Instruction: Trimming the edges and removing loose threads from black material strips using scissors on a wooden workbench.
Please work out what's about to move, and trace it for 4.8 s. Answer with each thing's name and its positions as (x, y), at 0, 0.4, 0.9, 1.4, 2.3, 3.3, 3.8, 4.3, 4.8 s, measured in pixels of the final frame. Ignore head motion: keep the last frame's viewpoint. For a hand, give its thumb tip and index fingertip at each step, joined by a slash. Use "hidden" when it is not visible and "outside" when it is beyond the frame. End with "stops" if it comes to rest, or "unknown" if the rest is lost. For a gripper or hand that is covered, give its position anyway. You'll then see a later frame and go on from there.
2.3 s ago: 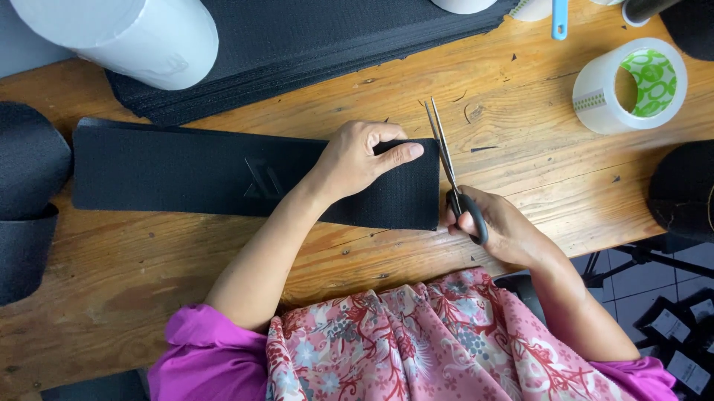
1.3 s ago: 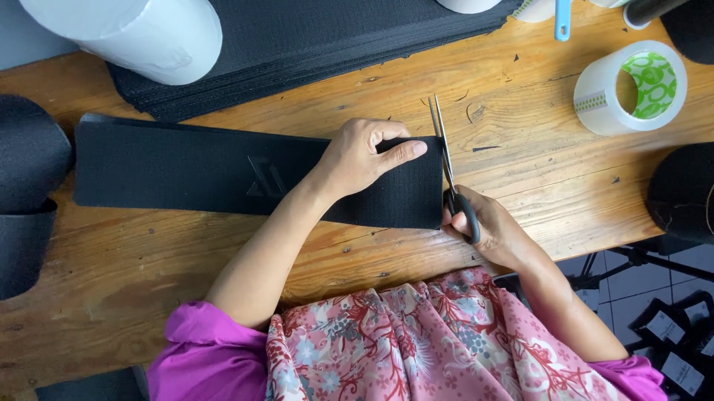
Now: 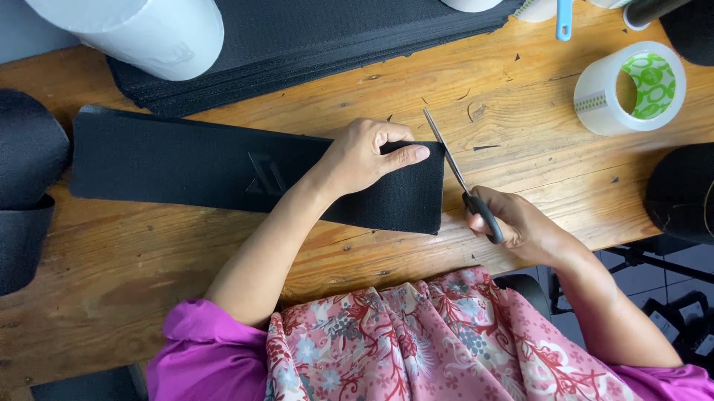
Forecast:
black-handled scissors: (462, 184) (471, 188) (485, 150) (470, 171) (456, 176) (457, 178) (459, 174) (456, 181) (456, 180)
left hand: (428, 145)/(401, 165) (428, 160)/(401, 172) (425, 155)/(401, 165) (427, 144)/(396, 162) stops
right hand: (464, 219)/(476, 225) (487, 224)/(491, 229) (496, 191)/(510, 186) (468, 213)/(477, 210) (453, 216)/(466, 215) (456, 217)/(468, 216) (462, 211)/(465, 216) (464, 220)/(459, 223) (460, 221)/(458, 221)

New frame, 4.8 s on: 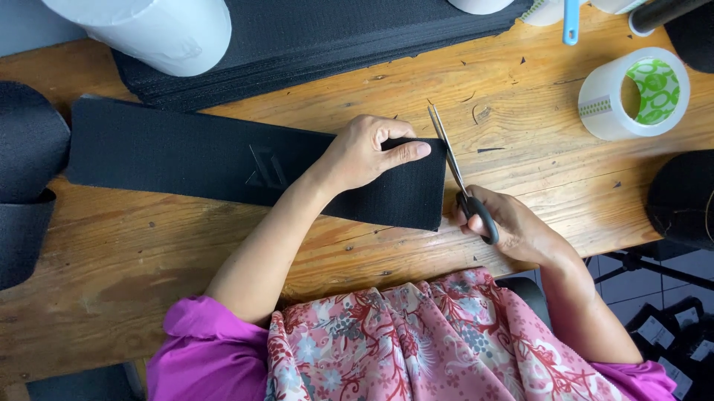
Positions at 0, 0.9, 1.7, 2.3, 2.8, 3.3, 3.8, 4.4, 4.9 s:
black fabric strip with logo: (257, 163) (256, 164) (257, 164) (256, 164) (256, 163) (257, 163) (263, 159) (275, 152) (295, 165)
black-handled scissors: (461, 182) (460, 179) (462, 180) (468, 183) (487, 154) (475, 126) (487, 121) stops
left hand: (432, 144)/(401, 164) (431, 144)/(403, 164) (432, 146)/(406, 166) (429, 154)/(394, 165) (428, 154)/(397, 164) (428, 147)/(400, 157) (432, 137)/(415, 144) (398, 116)/(386, 111) (257, 142)/(245, 139)
right hand: (464, 223)/(462, 223) (464, 220)/(460, 221) (466, 218)/(479, 220) (480, 218)/(492, 224) (508, 193)/(523, 190) (494, 164)/(519, 140) (441, 135)/(438, 153) (456, 117)/(454, 131) (472, 105)/(468, 116)

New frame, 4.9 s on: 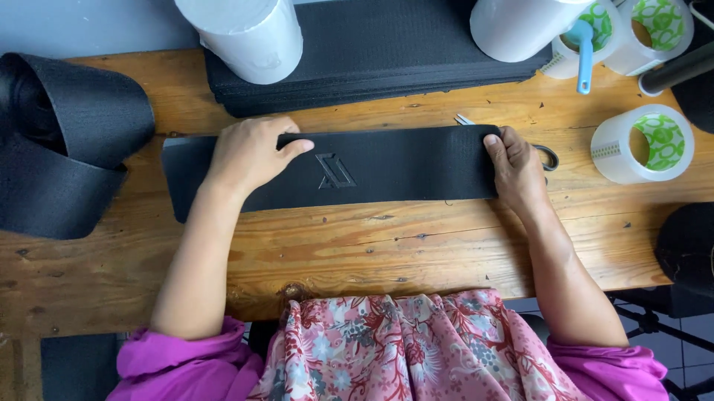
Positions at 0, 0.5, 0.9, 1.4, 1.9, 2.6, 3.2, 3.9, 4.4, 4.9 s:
black fabric strip with logo: (332, 168) (295, 198) (272, 206) (277, 200) (272, 202) stops
left hand: (306, 141)/(296, 139) (240, 183)/(232, 182) (400, 150)/(390, 127) (406, 138)/(398, 137) (393, 124)/(385, 128) (387, 122)/(378, 122) (386, 123)/(371, 126) (383, 120)/(370, 125) (378, 119)/(366, 122) (384, 124)/(370, 131)
right hand: (493, 137)/(489, 147) (439, 133)/(438, 139) (420, 145)/(419, 151) (422, 142)/(425, 153) (419, 166)/(420, 177) (414, 163)/(422, 176) (425, 162)/(423, 171) (468, 164)/(473, 154) (534, 167)/(525, 158) (422, 156)/(426, 132)

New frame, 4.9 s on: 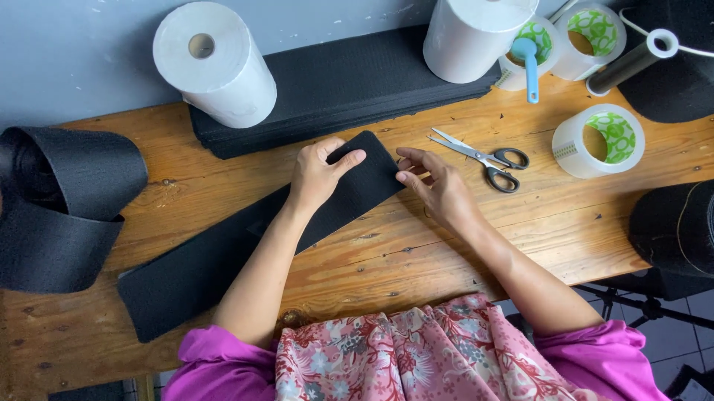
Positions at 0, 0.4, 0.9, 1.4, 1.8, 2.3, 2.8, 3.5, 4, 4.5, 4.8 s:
black-handled scissors: (479, 156) (479, 156) (479, 156) (479, 156) (479, 156) (479, 156) (489, 157) (449, 187) (413, 203) (451, 167) (454, 165)
left hand: (360, 148)/(349, 156) (366, 147)/(354, 158) (367, 148)/(355, 159) (365, 149)/(353, 159) (369, 149)/(356, 158) (366, 150)/(356, 158) (366, 147)/(355, 156) (361, 138)/(347, 150) (363, 137)/(350, 145) (377, 147)/(364, 149) (376, 150)/(365, 151)
right hand: (397, 174)/(399, 152) (398, 179)/(399, 156) (399, 180)/(403, 147) (401, 181)/(403, 165) (394, 181)/(398, 167) (444, 169)/(445, 159) (516, 177)/(511, 158) (434, 222)/(434, 220) (408, 227)/(400, 230) (408, 191)/(424, 180) (408, 187)/(427, 179)

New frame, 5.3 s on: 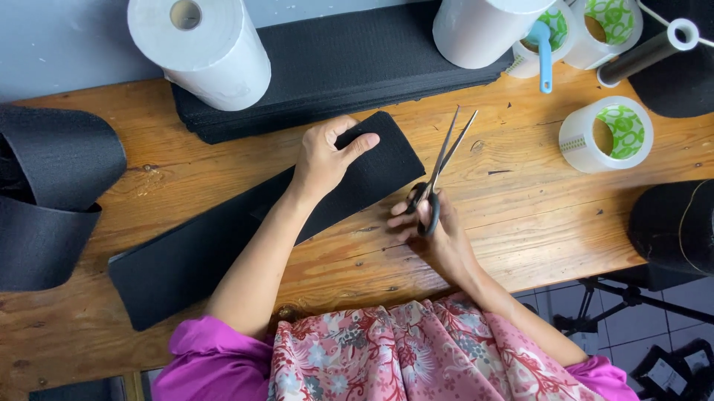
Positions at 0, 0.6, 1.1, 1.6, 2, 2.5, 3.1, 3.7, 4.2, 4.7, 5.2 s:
black-handled scissors: (434, 178) (413, 198) (414, 194) (413, 192) (414, 191) (414, 192) (414, 192) (412, 192) (418, 196) stops
right hand: (418, 200)/(411, 198) (409, 226)/(389, 217) (409, 222)/(391, 216) (407, 220)/(392, 215) (405, 220)/(392, 215) (408, 219)/(393, 217) (407, 219)/(394, 218) (405, 218)/(396, 219) (411, 227)/(412, 234) (408, 227)/(413, 239) (409, 229)/(414, 242)

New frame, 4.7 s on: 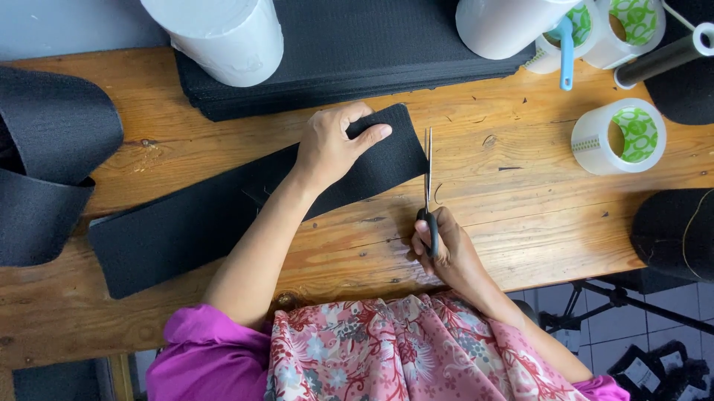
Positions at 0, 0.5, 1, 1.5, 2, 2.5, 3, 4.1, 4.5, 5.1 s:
black fabric strip with logo: (258, 197) (258, 197) (258, 197) (257, 197) (255, 195) (247, 203) (245, 203) (247, 207) (254, 199) (258, 197)
black-handled scissors: (428, 192) (428, 195) (426, 193) (428, 194) (435, 188) (467, 159) (477, 158) stops
left hand: (388, 126)/(376, 123) (388, 131)/(376, 124) (389, 132)/(377, 127) (386, 130)/(374, 124) (385, 129)/(373, 128) (378, 136)/(375, 140) (374, 136)/(371, 143) (375, 138)/(375, 144) (391, 136)/(382, 147) (392, 133)/(373, 139)
right hand: (416, 220)/(419, 232) (418, 222)/(421, 235) (417, 220)/(420, 236) (419, 224)/(423, 238) (427, 219)/(432, 228) (478, 189)/(492, 167) (390, 159)/(385, 130) (378, 168)/(372, 159) (427, 180)/(416, 169) (426, 179)/(420, 180)

